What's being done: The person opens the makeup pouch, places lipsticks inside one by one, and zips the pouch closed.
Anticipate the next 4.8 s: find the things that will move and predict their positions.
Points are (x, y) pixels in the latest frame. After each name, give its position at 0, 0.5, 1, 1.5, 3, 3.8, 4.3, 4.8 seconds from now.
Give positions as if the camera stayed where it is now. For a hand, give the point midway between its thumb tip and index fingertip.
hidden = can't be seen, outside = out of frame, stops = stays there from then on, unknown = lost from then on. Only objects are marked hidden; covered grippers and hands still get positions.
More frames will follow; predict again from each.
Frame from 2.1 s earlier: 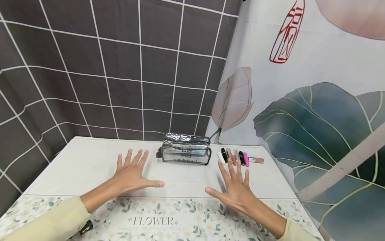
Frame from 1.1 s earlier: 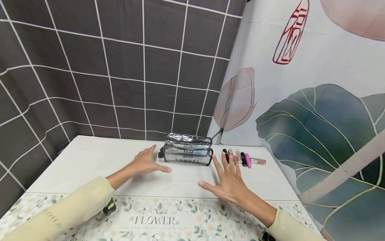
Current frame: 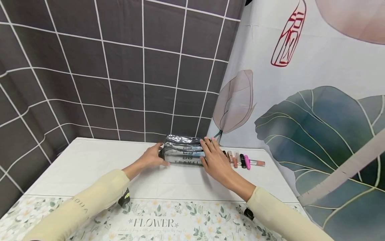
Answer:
clear makeup pouch with black trim: (186, 151) (186, 151) (186, 151) (185, 150) (188, 144) stops
left hand: (167, 154) (168, 157) (167, 157) (168, 157) (175, 135) (178, 134) (180, 133) (182, 132)
right hand: (203, 149) (202, 148) (202, 148) (203, 147) (206, 146) (206, 139) (205, 127) (195, 121)

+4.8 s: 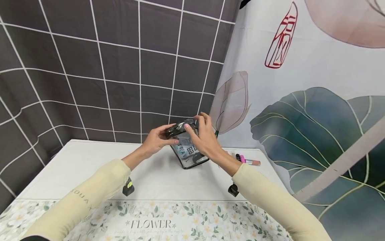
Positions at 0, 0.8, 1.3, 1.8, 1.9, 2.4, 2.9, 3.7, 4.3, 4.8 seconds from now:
right hand: (192, 122) (180, 127) (183, 127) (188, 126) (188, 127) (189, 129) (193, 128) (201, 125) (206, 131) (208, 140)

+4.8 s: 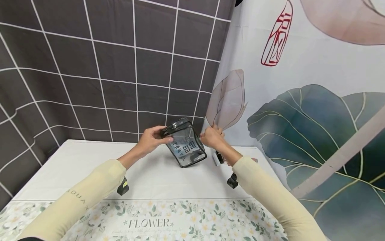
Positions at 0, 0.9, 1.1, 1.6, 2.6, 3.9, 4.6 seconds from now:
left hand: (172, 135) (167, 141) (167, 143) (166, 146) (164, 146) (171, 155) (169, 154)
right hand: (205, 139) (212, 148) (213, 148) (213, 149) (211, 150) (216, 154) (215, 156)

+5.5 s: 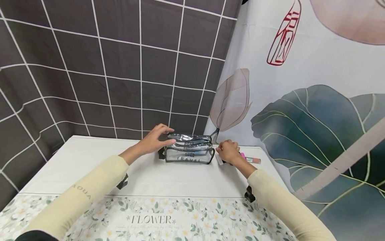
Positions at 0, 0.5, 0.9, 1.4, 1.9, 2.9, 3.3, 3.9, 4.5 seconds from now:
nude-pink lip gloss with silver cap: (253, 160) hidden hidden hidden (249, 159) (249, 159) (249, 157) (244, 146) (234, 138)
left hand: (176, 136) (178, 141) (178, 143) stops
right hand: (221, 152) (232, 151) (240, 152) (250, 156) (255, 159) (256, 160) (256, 158) (252, 148) (239, 140)

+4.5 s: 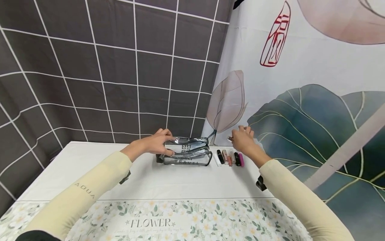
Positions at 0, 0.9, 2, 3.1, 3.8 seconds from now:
nude-pink lip gloss with silver cap: (231, 139) (206, 135) (198, 141) (197, 144) (196, 160)
right hand: (236, 141) (209, 136) (201, 143) (201, 145) (205, 143)

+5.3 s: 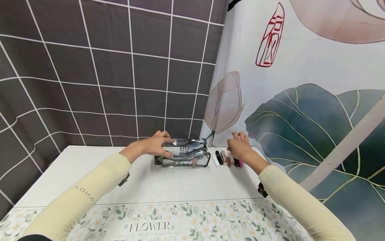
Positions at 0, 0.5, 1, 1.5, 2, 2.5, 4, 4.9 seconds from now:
hot pink lipstick tube: (241, 163) (241, 163) (241, 164) hidden hidden hidden (241, 153) (228, 143)
right hand: (232, 150) (243, 158) (246, 164) (247, 163) (248, 163) (250, 164) (249, 158) (236, 149)

